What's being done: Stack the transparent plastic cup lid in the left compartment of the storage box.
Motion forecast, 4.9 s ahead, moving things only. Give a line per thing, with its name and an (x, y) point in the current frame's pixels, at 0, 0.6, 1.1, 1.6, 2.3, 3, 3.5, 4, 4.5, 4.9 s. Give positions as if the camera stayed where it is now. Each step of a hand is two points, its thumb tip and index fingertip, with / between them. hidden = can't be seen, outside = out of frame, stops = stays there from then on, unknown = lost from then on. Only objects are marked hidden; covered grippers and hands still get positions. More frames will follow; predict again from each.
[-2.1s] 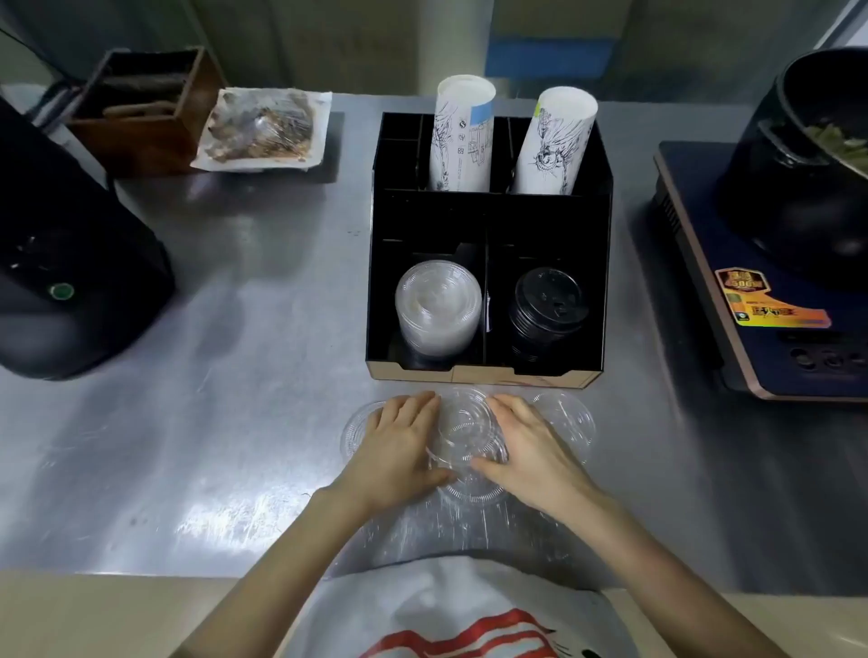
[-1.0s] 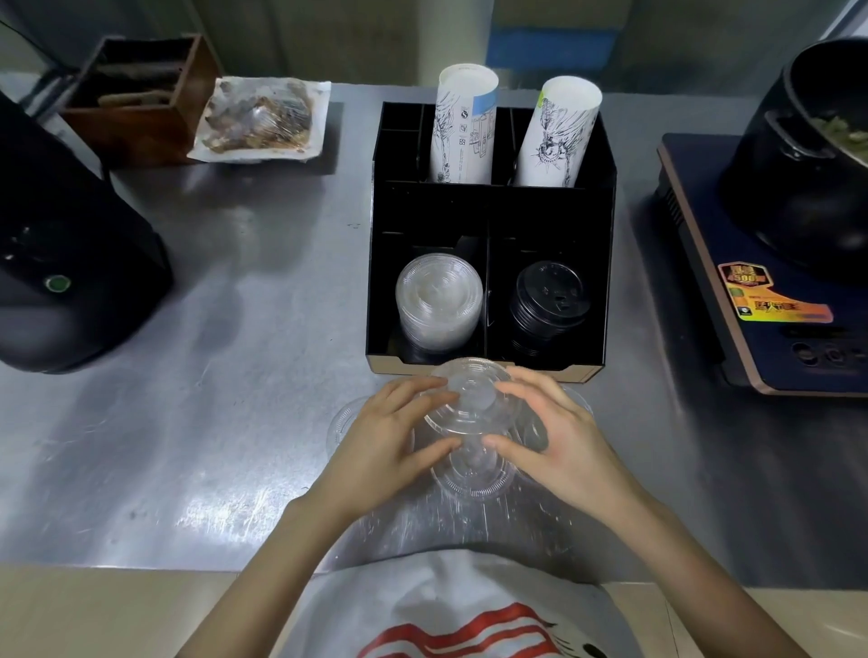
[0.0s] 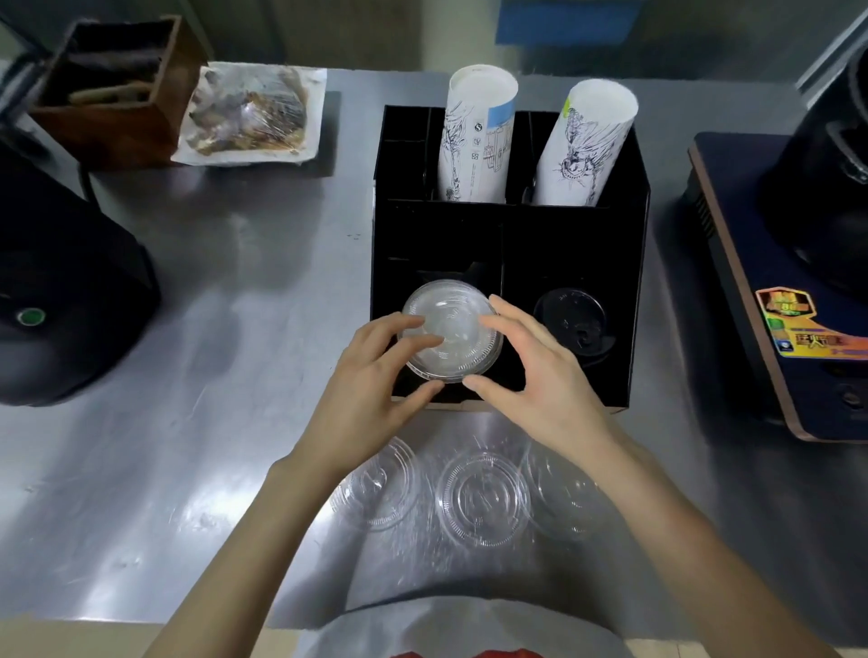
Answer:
transparent plastic cup lid: (374, 483) (374, 483) (374, 483) (374, 483) (378, 486) (410, 481) (446, 409) (452, 337) (449, 322) (451, 322)
left hand: (444, 377)/(438, 336) (440, 364)/(435, 327) (438, 367)/(437, 329) (385, 448)/(373, 401) (383, 527)/(345, 450) (426, 537)/(381, 435) (449, 465)/(417, 371) (450, 382)/(427, 316) (448, 364)/(427, 314) (449, 369)/(429, 315)
right hand: (466, 375)/(472, 312) (464, 358)/(472, 303) (466, 364)/(471, 306) (419, 454)/(404, 410) (400, 473)/(393, 434) (444, 454)/(438, 424) (489, 387)/(480, 356) (492, 325)/(484, 296) (484, 319)/(478, 295) (484, 328)/(477, 298)

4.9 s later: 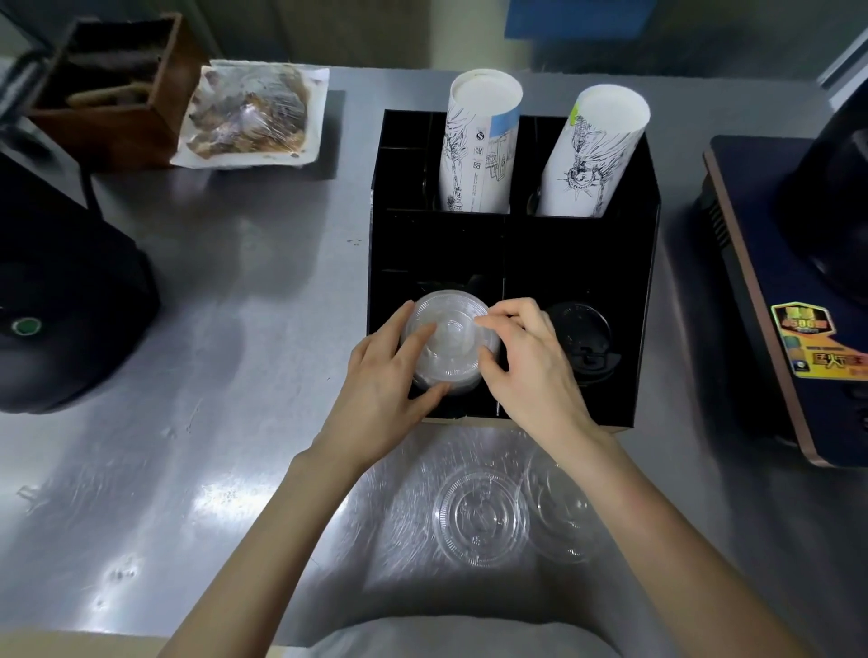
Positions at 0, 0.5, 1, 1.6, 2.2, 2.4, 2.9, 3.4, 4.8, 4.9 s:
transparent plastic cup lid: (567, 516) (567, 516) (567, 516) (573, 509) (552, 518) (543, 514) (504, 464) (460, 365) (451, 334) (452, 334)
left hand: (447, 386)/(427, 329) (449, 407)/(445, 347) (503, 506)/(500, 443) (549, 548)/(551, 455) (540, 569)/(526, 460) (533, 569)/(515, 457) (498, 530)/(476, 421) (455, 420)/(420, 337) (446, 388)/(413, 309) (444, 393)/(413, 314)
right hand: (484, 344)/(477, 312) (496, 383)/(488, 336) (569, 484)/(557, 447) (584, 521)/(584, 472) (588, 500)/(579, 468) (579, 493)/(567, 463) (549, 432)/(535, 412) (503, 353)/(489, 318) (488, 341)/(482, 300) (490, 347)/(484, 304)

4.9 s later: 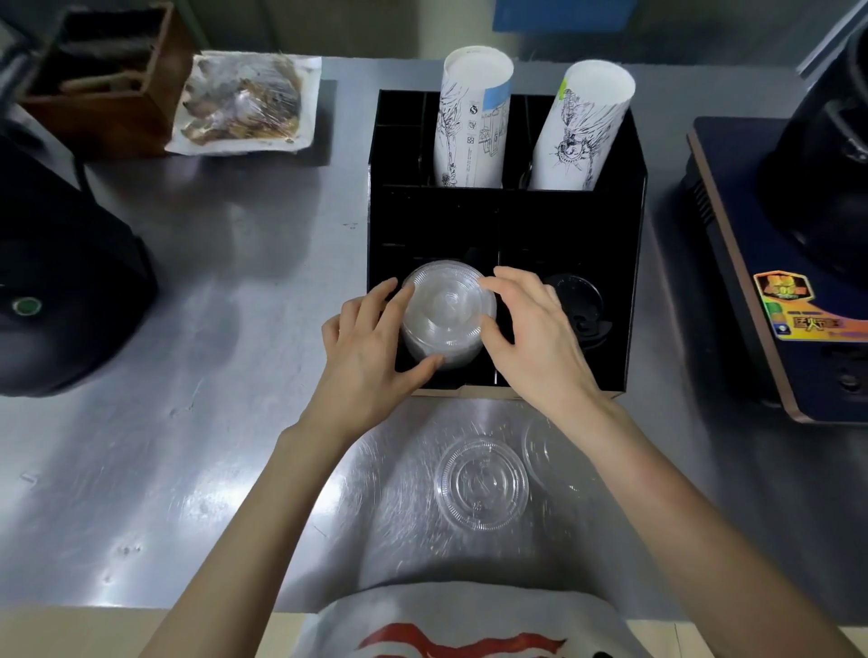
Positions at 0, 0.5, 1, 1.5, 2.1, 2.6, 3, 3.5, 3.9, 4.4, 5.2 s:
transparent plastic cup lid: (481, 484) (481, 484) (481, 488) (481, 486) (475, 480) (468, 428) (463, 352) (452, 311) (450, 304) stops
left hand: (443, 358)/(412, 285) (450, 429)/(444, 371) (479, 518)/(451, 426) (478, 511)/(454, 431) (464, 496)/(443, 429) (454, 451)/(431, 370) (461, 403)/(424, 307) (458, 358)/(417, 277) (451, 344)/(416, 276) (444, 350)/(413, 274) (479, 372)/(470, 313)
right hand: (486, 314)/(480, 274) (511, 381)/(503, 342) (505, 456)/(501, 417) (501, 458)/(496, 424) (499, 450)/(493, 427) (496, 392)/(496, 367) (495, 316)/(493, 292) (485, 287)/(477, 259) (480, 292)/(475, 255) (477, 297)/(470, 259) (559, 325)/(547, 294)

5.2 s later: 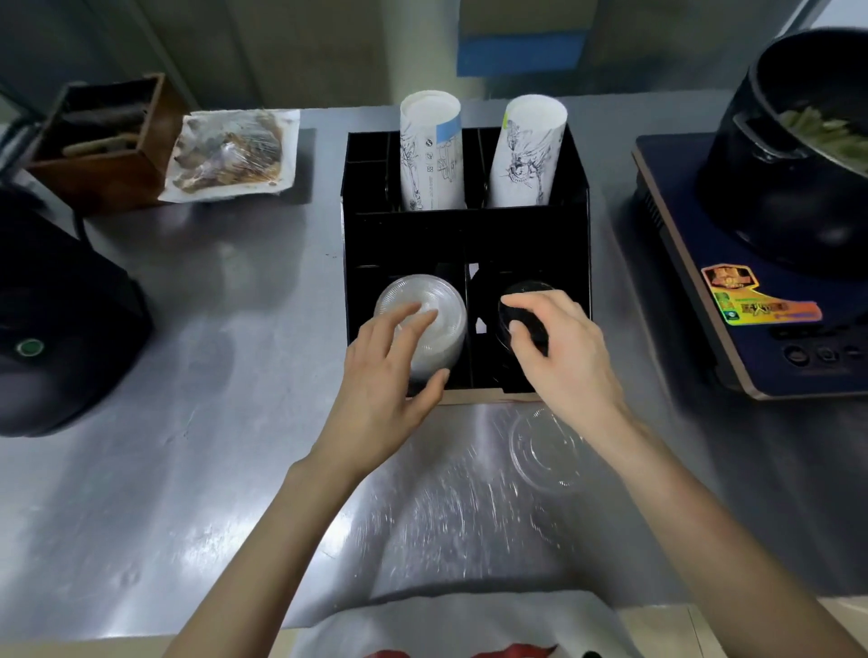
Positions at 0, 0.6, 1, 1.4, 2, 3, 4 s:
transparent plastic cup lid: (551, 449) (551, 449) (557, 449) (551, 452) (518, 445) (426, 338) (421, 319)
left hand: (448, 369)/(437, 318) (540, 470)/(519, 401) (543, 480)/(529, 404) (537, 483)/(523, 408) (508, 483)/(485, 406) (388, 342)/(391, 295) (386, 321)/(388, 284)
right hand: (520, 323)/(506, 296) (582, 428)/(578, 397) (579, 444)/(580, 416) (584, 440)/(572, 416) (549, 420)/(540, 399) (469, 313)/(457, 296) (454, 295)/(446, 283)

